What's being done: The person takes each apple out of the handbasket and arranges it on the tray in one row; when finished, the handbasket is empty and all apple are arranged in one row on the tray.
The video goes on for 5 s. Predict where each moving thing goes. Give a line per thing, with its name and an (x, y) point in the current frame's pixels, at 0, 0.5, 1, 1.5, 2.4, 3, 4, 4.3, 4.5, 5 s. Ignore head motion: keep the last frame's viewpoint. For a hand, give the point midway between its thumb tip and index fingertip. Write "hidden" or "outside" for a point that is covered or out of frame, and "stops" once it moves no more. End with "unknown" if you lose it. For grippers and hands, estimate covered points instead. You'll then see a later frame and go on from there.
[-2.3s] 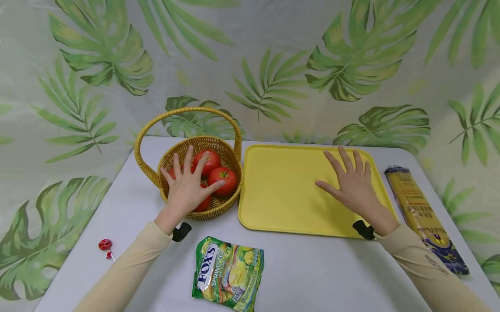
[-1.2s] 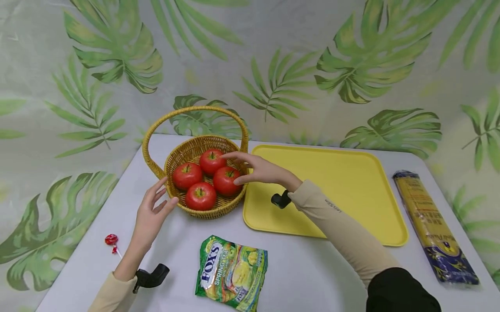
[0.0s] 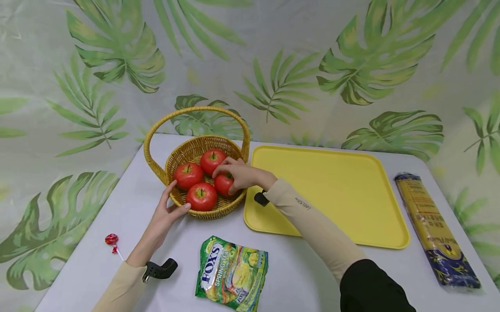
red apple: (227, 183) (224, 177) (238, 173) (268, 164) (267, 176) stops
right hand: (226, 185) (223, 177) (236, 170) (266, 161) (264, 175) (266, 169) (208, 189) (205, 196) stops

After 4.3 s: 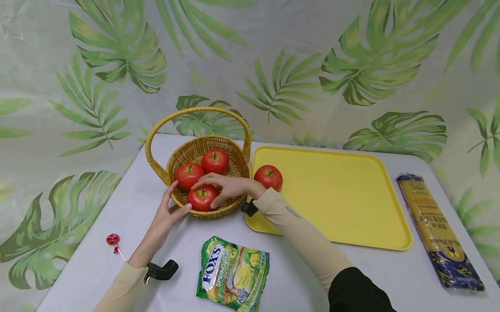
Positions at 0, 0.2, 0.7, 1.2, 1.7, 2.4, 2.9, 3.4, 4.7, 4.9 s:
red apple: (203, 198) (203, 199) (204, 198) (212, 186) (243, 171) (299, 165) (305, 181) stops
right hand: (206, 197) (206, 198) (205, 197) (213, 184) (244, 169) (300, 161) (304, 177) (303, 180) (243, 166) (228, 163)

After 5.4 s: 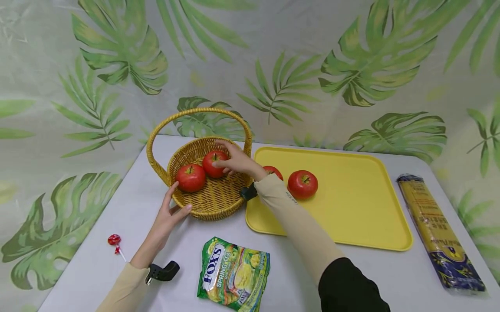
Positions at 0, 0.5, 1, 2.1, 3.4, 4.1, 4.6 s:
red apple: (216, 164) (215, 164) (215, 165) (227, 169) (338, 176) (337, 189) (338, 189)
right hand: (218, 152) (217, 158) (215, 160) (228, 165) (341, 170) (339, 183) (341, 176)

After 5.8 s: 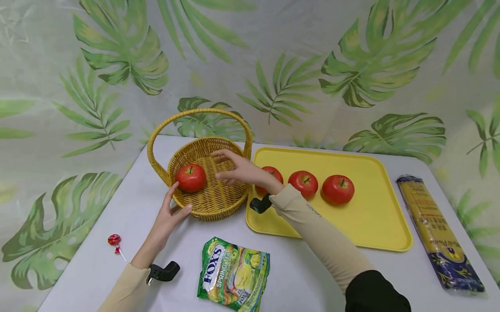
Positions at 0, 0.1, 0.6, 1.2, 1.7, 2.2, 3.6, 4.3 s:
red apple: (191, 178) (191, 178) (191, 178) (192, 177) (195, 172) (213, 172) (365, 175) (376, 195)
right hand: (218, 165) (213, 162) (201, 166) (196, 173) (200, 166) (218, 165) (371, 168) (382, 188)

